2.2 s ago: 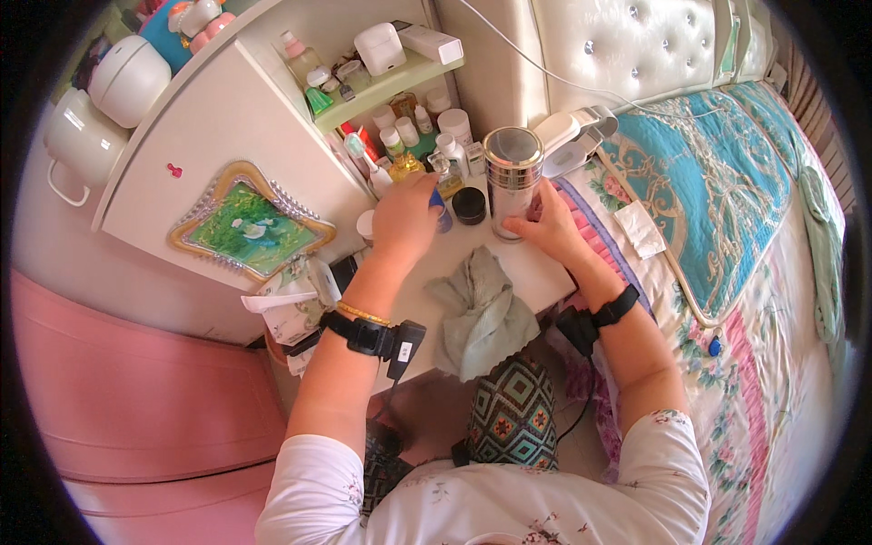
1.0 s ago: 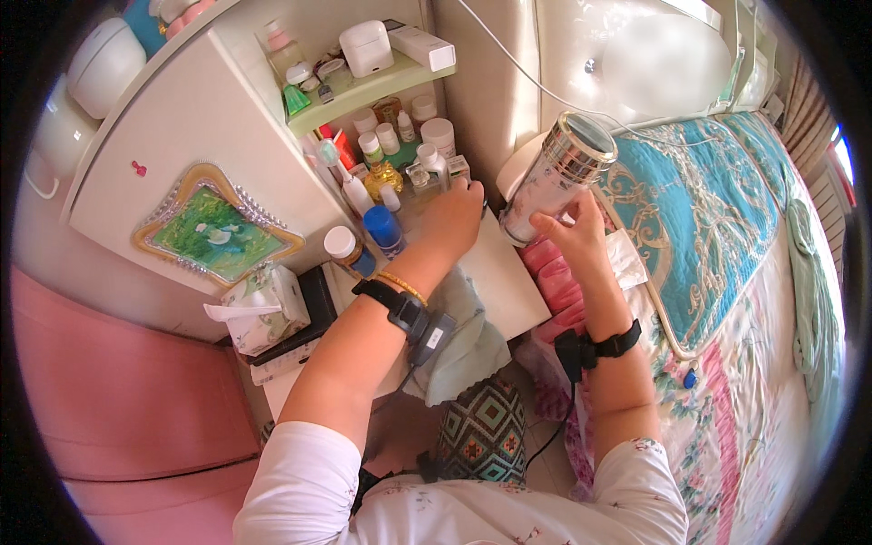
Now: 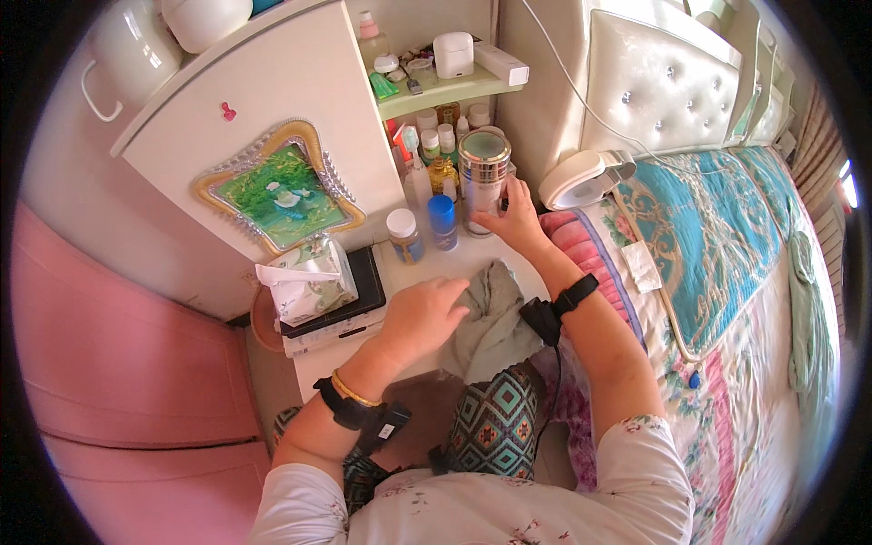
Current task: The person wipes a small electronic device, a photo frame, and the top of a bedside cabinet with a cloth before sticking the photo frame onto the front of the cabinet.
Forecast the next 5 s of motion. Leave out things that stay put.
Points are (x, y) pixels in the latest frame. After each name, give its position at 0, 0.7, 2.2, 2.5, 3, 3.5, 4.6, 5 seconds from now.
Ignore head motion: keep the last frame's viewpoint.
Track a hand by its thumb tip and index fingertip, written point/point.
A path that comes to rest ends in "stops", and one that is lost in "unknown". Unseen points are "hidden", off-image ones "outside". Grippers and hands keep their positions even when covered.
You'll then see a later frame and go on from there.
left hand: (462, 309)/(463, 286) (437, 327)/(438, 300) (436, 313)/(437, 274) (437, 317)/(436, 278) (437, 323)/(435, 282) (434, 322)/(432, 284) (408, 262)/(408, 246) (425, 290)/(424, 267)
right hand: (475, 216)/(494, 183) (478, 214)/(496, 177) (474, 206)/(494, 179) (489, 197)/(494, 173) (467, 196)/(461, 186) (441, 224)/(445, 191) (689, 331)/(700, 318) (680, 356)/(687, 359)

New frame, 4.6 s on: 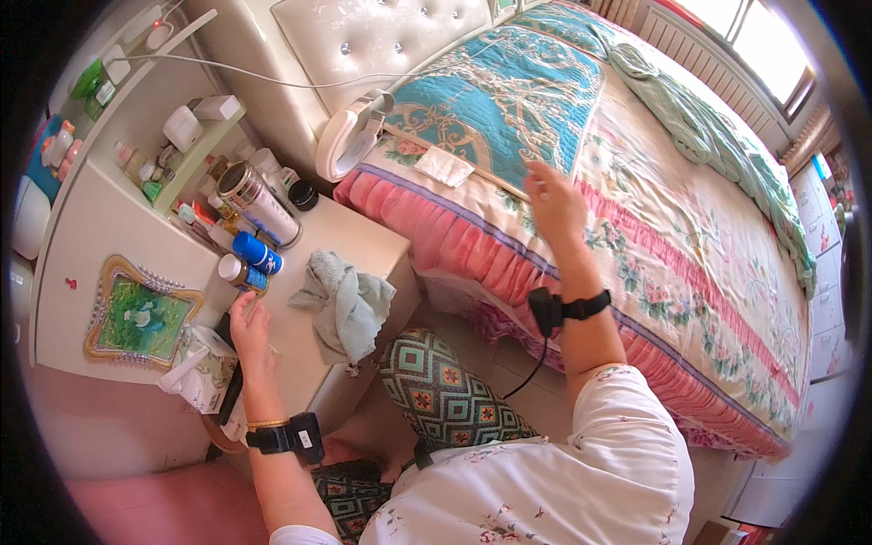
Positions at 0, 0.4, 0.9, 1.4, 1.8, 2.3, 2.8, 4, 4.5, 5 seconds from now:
grey-green cleaning cloth: (343, 302) (343, 302) (343, 302) (343, 302) (343, 302) (343, 302) (343, 302) (345, 295) (347, 222) (354, 312)
blue key fob: hidden hidden (349, 310) (292, 361) (260, 391) (260, 405) stops
left hand: (262, 304)/(255, 291) (281, 315)/(270, 298) (292, 377)/(288, 363) (261, 421)/(259, 413) (254, 426)/(253, 418) (270, 416)/(269, 404) (275, 404)/(274, 392) (257, 402)/(256, 392) (285, 381)/(282, 369) (336, 365)/(334, 356)
right hand: (525, 184)/(529, 167) (549, 211)/(559, 209) (342, 289)/(353, 299) (276, 391)/(272, 384) (272, 385)/(259, 380) (288, 347)/(273, 341) (342, 407)/(332, 408) (342, 298)/(320, 285) (342, 251)/(328, 230) (341, 310)/(326, 291)

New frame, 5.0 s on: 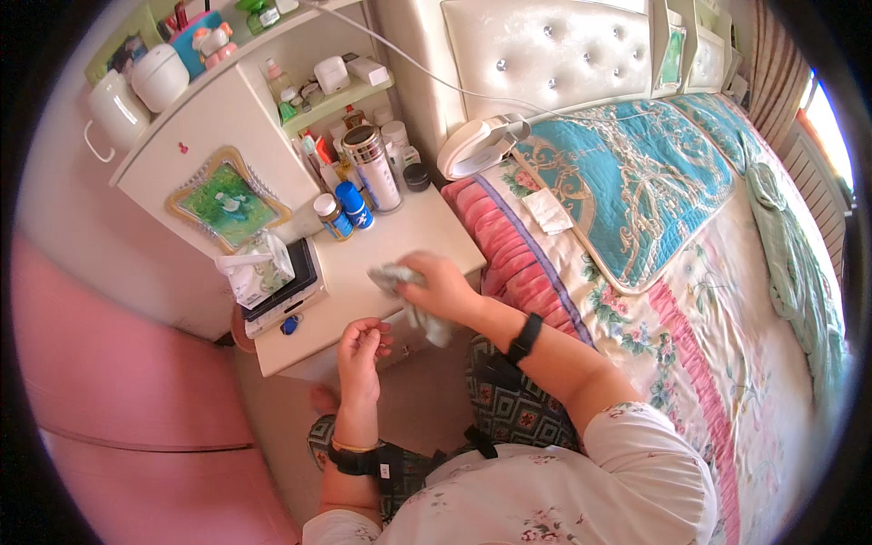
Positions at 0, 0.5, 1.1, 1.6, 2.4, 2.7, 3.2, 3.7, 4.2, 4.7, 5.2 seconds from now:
grey-green cleaning cloth: (411, 297) (401, 276) stops
white tissue: (548, 211) (548, 211) (433, 255) (324, 325) (250, 233) (245, 249) hidden hidden hidden hidden hidden
turquoise quilted pillow cover: (629, 184) (629, 184) (629, 184) (629, 184) (629, 184) (629, 184) (629, 184) (629, 184) (635, 166) (636, 170) (642, 169)
left hand: (371, 331)/(374, 323) (377, 307)/(381, 299) (405, 288)/(408, 268) (319, 313)/(332, 301) (282, 348)/(282, 339) (290, 348)/(290, 340) (303, 327)/(304, 318) (322, 315)/(322, 308) (332, 311)/(332, 304) (328, 321)/(329, 314) (332, 320)/(334, 315)
right hand: (401, 290)/(397, 268) (452, 245)/(452, 222) (438, 252)/(436, 253) (337, 323)/(333, 326) (277, 217)/(272, 215) (277, 243)/(269, 240) (442, 166)/(436, 155) (462, 164)/(454, 140) (526, 170)/(524, 154) (536, 173)/(531, 169) (547, 169)/(550, 170)

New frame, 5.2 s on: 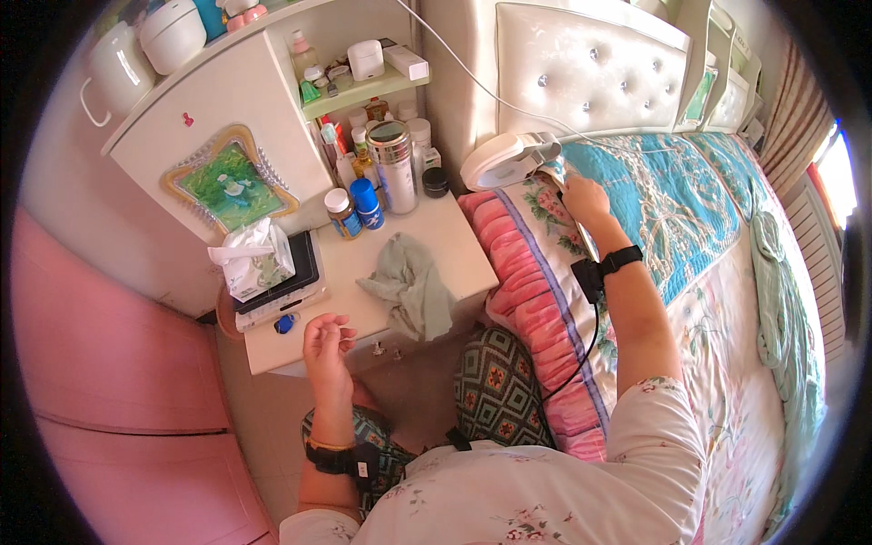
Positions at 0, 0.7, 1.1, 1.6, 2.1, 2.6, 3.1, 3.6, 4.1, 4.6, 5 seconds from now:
turquoise quilted pillow cover: (661, 207) (663, 208) (654, 206) (650, 206) (657, 208) (658, 212) (656, 205) (651, 211) (643, 214) stops
right hand: (566, 190)/(567, 190) (568, 194)/(563, 181) (559, 204)/(558, 192) (563, 215)/(559, 195) (581, 243)/(583, 227) (608, 275)/(619, 254) (606, 240)/(606, 236) (613, 280)/(625, 260) (575, 284)/(587, 249) (546, 209)/(547, 193) (478, 212)/(487, 195)

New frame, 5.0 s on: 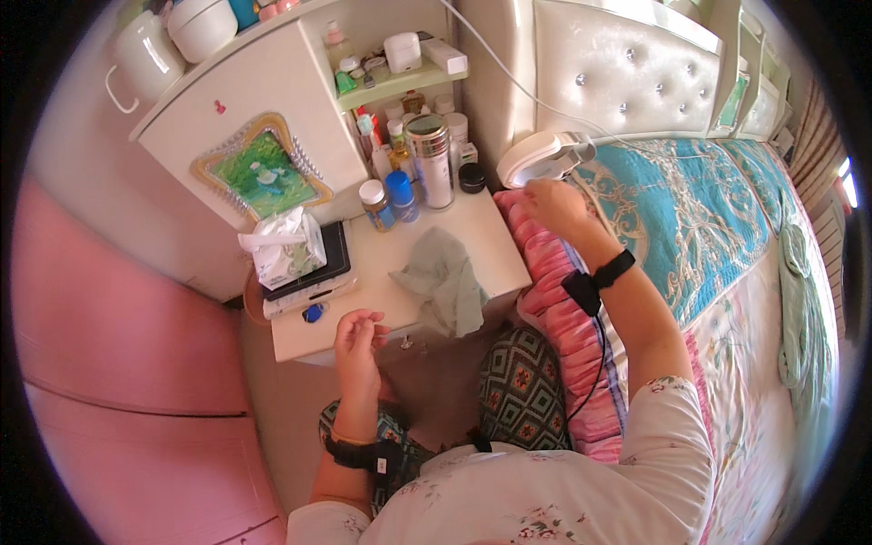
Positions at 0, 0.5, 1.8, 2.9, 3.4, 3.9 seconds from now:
white-capped pill bottle: (376, 204) (376, 204) (376, 204) (357, 225) (313, 298) (319, 303)
grey-green cleaning cloth: (441, 281) (437, 319) (416, 257) (447, 252) (364, 239) (401, 266)
right hand: (513, 210)/(522, 194) (428, 326)/(408, 307) (419, 247)/(403, 227) (454, 258)/(439, 227) (375, 247)/(361, 223) (386, 271)/(371, 256)

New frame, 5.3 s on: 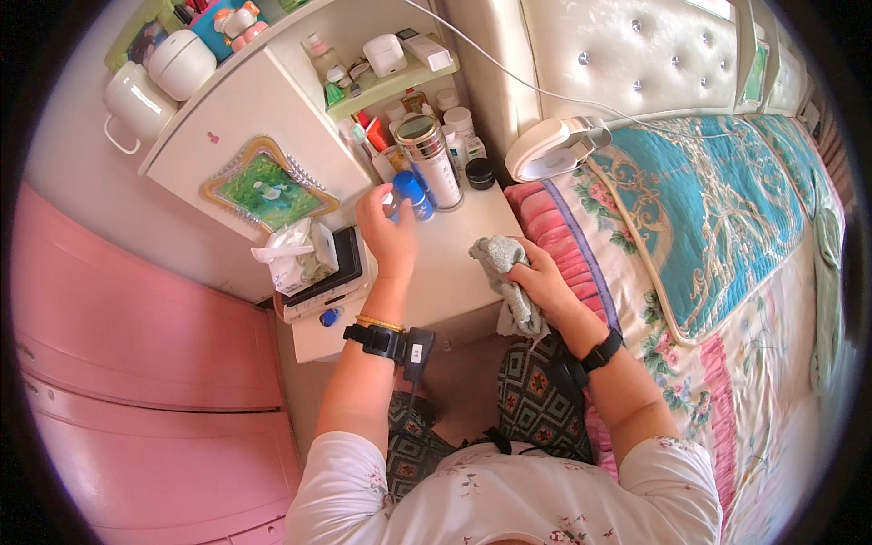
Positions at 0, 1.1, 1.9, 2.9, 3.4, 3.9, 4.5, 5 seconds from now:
grey-green cleaning cloth: (507, 277) (504, 280) (509, 280) (419, 340) (436, 348) (390, 350) (434, 346) (437, 306)
left hand: (406, 204)/(388, 185) (438, 153)/(392, 129) (395, 219)/(369, 207) (343, 325)/(335, 310) (402, 329)/(408, 303) (356, 332)/(356, 305) (421, 359)/(402, 311) (420, 335)/(399, 310)
right hand: (508, 270)/(498, 246) (501, 268)/(491, 246) (509, 269)/(499, 244) (433, 339)/(406, 325) (452, 312)/(420, 321) (465, 320)/(469, 288) (446, 349)/(425, 302) (464, 300)/(459, 267)

